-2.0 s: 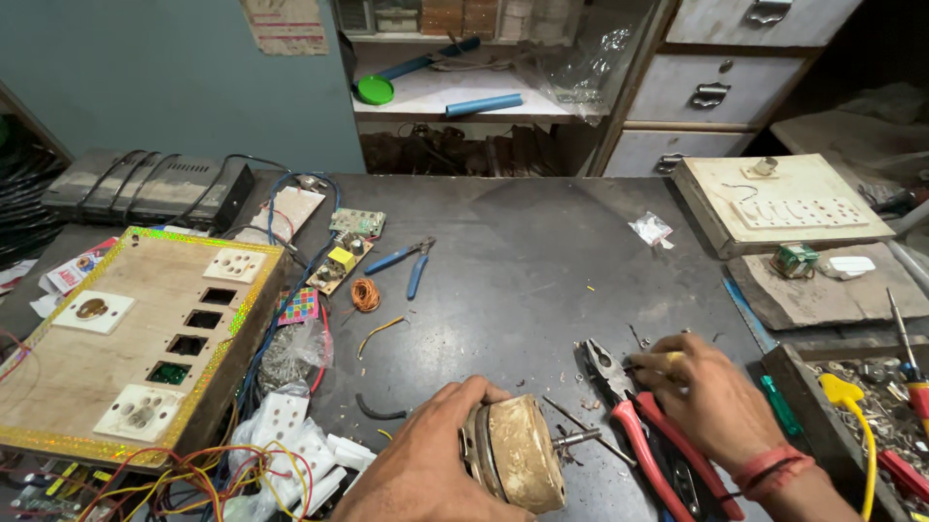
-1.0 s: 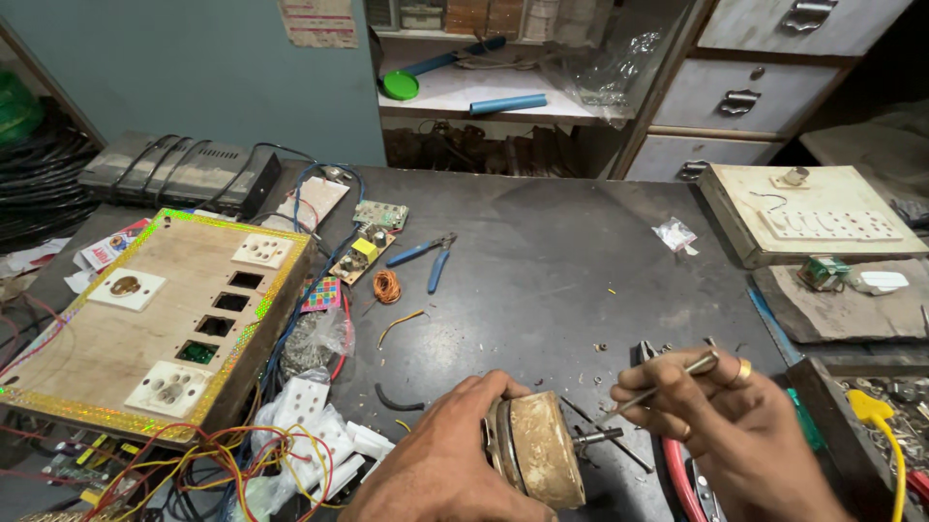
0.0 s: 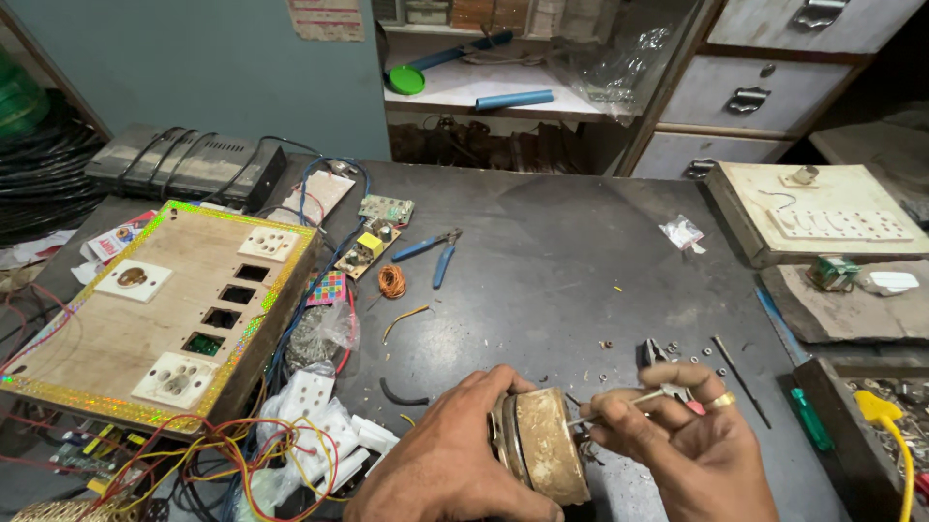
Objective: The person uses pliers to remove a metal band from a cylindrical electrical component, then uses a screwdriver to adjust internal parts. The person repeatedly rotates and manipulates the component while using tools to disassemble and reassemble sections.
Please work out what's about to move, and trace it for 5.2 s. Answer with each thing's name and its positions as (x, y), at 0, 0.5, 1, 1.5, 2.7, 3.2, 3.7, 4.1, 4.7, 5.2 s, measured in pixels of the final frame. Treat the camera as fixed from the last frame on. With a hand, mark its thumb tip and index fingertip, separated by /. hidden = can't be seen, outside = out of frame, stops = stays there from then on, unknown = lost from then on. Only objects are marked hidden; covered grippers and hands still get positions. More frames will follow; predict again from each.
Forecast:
beige cylindrical electric motor: (531, 449) (532, 450) (532, 448) (532, 447) (533, 440) (526, 428) stops
long metal bolt: (621, 407) (613, 422) (599, 418) (593, 417) (599, 398) (579, 352) (580, 353) (585, 357) stops
long metal bolt: (742, 381) (742, 381) (742, 381) (742, 381) hidden (677, 391) (659, 394) (664, 401) (663, 402) (655, 422)
left hand: (544, 512)/(528, 400) (544, 513)/(528, 399) (546, 512)/(525, 408) (544, 513)/(526, 405) (565, 498)/(536, 414) (568, 414)/(512, 397) (575, 414)/(514, 400) (568, 419)/(518, 409) stops
right hand: (623, 414)/(633, 389) (606, 429)/(609, 401) (616, 396)/(601, 418) (610, 387)/(639, 476) (760, 397)/(776, 379) (647, 411)/(702, 351) (632, 406)/(679, 356) (632, 418)/(676, 361) (632, 417)/(643, 379) (634, 411)/(623, 421)

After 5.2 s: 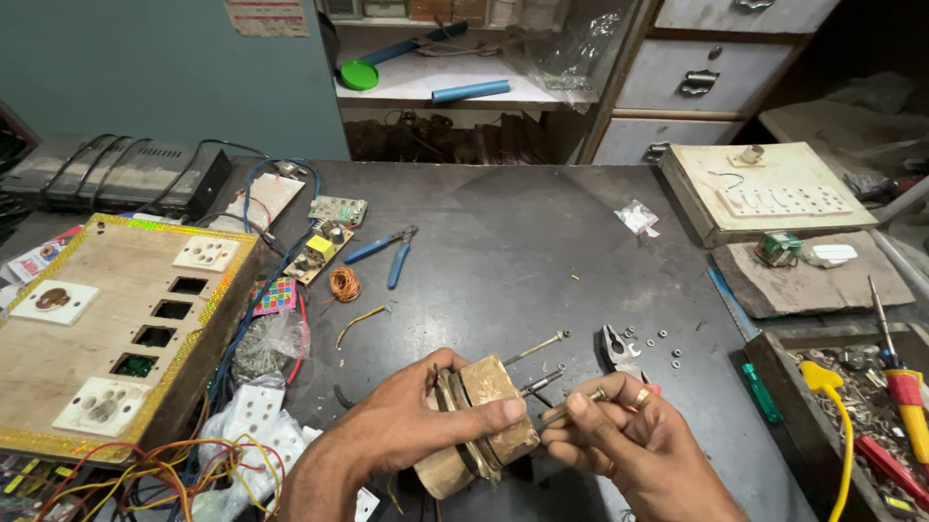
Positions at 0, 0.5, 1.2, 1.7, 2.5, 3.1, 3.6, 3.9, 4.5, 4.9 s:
red-handled pliers: (636, 389) (636, 389) (659, 393) (630, 370) (654, 346) (681, 384) (639, 423) (643, 419) (586, 455) (614, 391)
long metal bolt: (533, 349) (539, 366) (508, 329) (515, 336) (520, 340) (505, 336) (503, 336) (500, 337) (508, 343) (505, 343)
long metal bolt: (572, 410) (572, 432) (552, 376) (556, 388) (555, 398) (548, 388) (540, 389) (535, 392) (525, 411) (522, 411)
left hand: (512, 413)/(474, 407) (514, 473)/(489, 406) (504, 434)/(426, 357) (501, 445)/(438, 367) (503, 449)/(441, 373) (497, 440)/(434, 365) (500, 432)/(442, 377) (497, 433)/(438, 386) (499, 440)/(439, 380) (495, 442)/(438, 373)
right hand: (582, 396)/(575, 405) (576, 419)/(585, 446) (652, 409)/(680, 389) (641, 400)/(641, 405) (669, 415)/(656, 402) (722, 430)/(709, 410) (676, 443)/(669, 426) (701, 460)/(666, 435) (597, 482)/(594, 440) (627, 447)/(611, 405)

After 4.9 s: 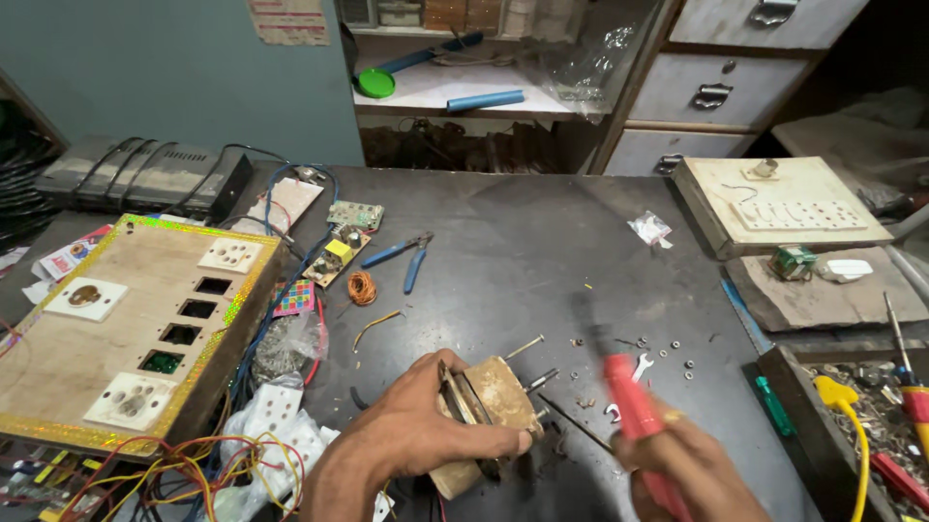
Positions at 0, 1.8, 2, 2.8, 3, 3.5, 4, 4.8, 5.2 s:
beige cylindrical electric motor: (480, 421) (488, 425) (488, 423) (485, 425) (484, 424) (488, 422) (510, 411) (563, 367) (571, 368)
red-handled pliers: (630, 397) hidden (645, 408) (695, 438) stops
left hand: (514, 445)/(455, 377) (520, 451)/(472, 395) (522, 448)/(474, 396) (477, 420)/(413, 358) (488, 513)/(435, 382) (496, 484)/(454, 388) (512, 471)/(475, 375) (551, 384)/(514, 346) (509, 351)/(501, 332)

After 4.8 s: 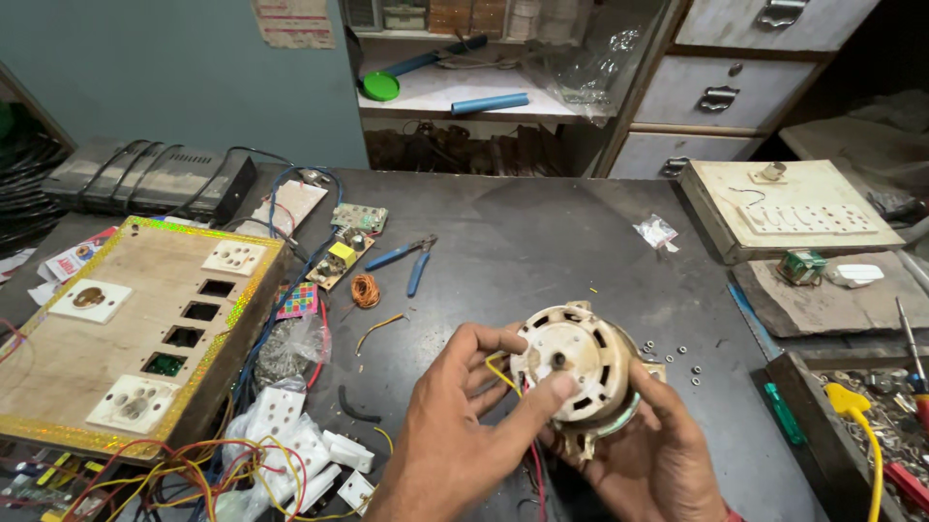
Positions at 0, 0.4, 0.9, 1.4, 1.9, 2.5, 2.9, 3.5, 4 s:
beige cylindrical electric motor: (572, 371) (580, 372) (575, 377) (577, 376) (581, 384) stops
left hand: (560, 388)/(522, 349) (517, 354)/(510, 335) (505, 397)/(506, 334) (591, 437)/(542, 321) (576, 451)/(539, 335) (567, 460)/(559, 339) (560, 460)/(543, 349) (560, 462)/(547, 349) (577, 459)/(544, 340)
right hand: (638, 367)/(584, 343) (640, 371)/(587, 343) (631, 377)/(588, 346) (608, 399)/(607, 335) (593, 422)/(624, 324) (589, 422)/(620, 320) (591, 419)/(614, 328) (589, 421)/(619, 326) (590, 437)/(626, 322)

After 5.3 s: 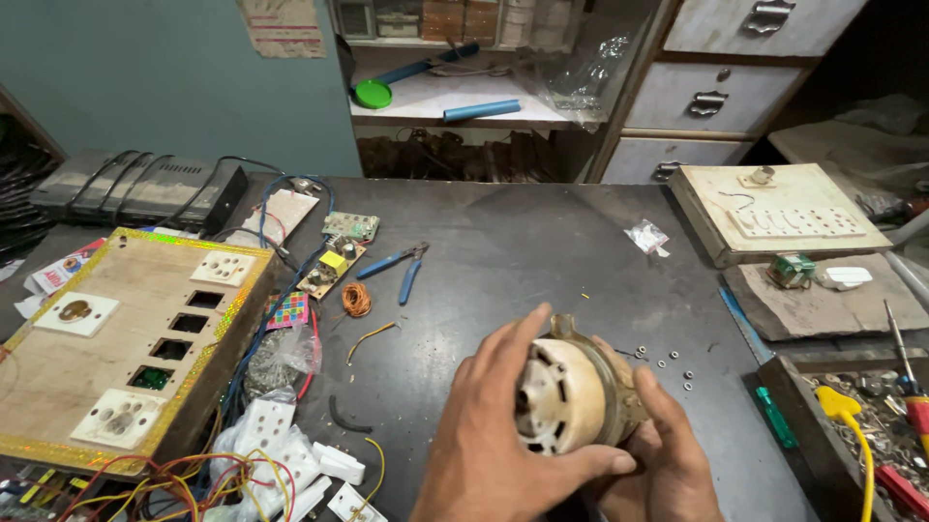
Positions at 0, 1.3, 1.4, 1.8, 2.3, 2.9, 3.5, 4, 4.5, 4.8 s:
beige cylindrical electric motor: (572, 394) (581, 413) (582, 412) (588, 415) (580, 410) (580, 416) (558, 407) (556, 400) (548, 401) (542, 401)
left hand: (626, 459)/(544, 308) (607, 472)/(583, 334) (610, 471)/(573, 335) (605, 492)/(583, 343) (627, 495)/(567, 339) (626, 503)/(570, 345) (617, 484)/(516, 336) (597, 454)/(508, 332) (590, 461)/(512, 345) (585, 462)/(509, 346)
right hand: (647, 374)/(590, 355) (657, 380)/(602, 372) (657, 379)/(603, 372) (659, 380)/(604, 369) (657, 377)/(600, 375) (655, 380)/(598, 379) (629, 376)/(567, 362) (680, 352)/(580, 340) (639, 362)/(577, 346) (635, 361)/(582, 339)

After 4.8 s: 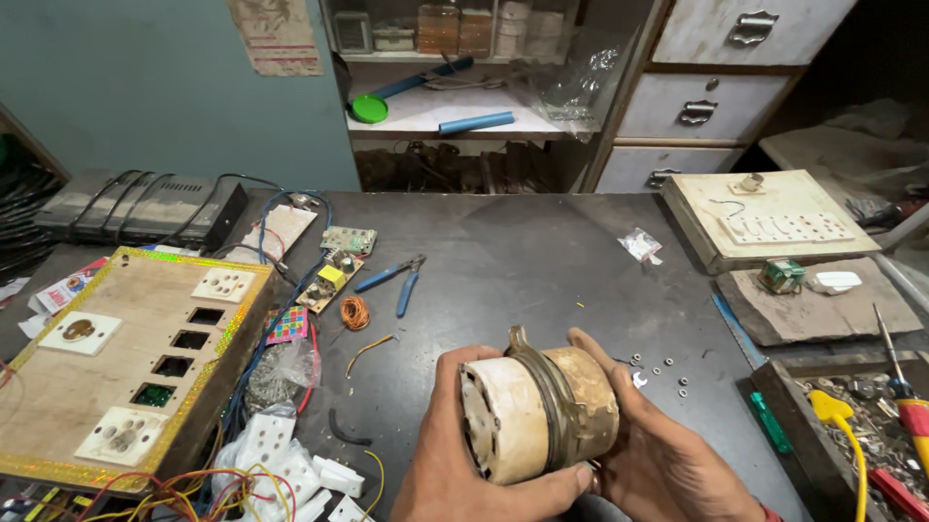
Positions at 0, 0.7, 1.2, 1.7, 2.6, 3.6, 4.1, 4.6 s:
left hand: (579, 473)/(503, 358) (544, 422)/(486, 340) (550, 436)/(487, 345) (550, 440)/(488, 364) (588, 478)/(488, 369) (572, 443)/(494, 355) (577, 446)/(498, 347) (586, 470)/(492, 352)
right hand: (628, 371)/(576, 349) (616, 388)/(558, 386) (603, 398)/(545, 395) (609, 393)/(555, 386) (617, 393)/(577, 369) (602, 380)/(559, 399) (597, 390)/(553, 409) (590, 403)/(566, 391)

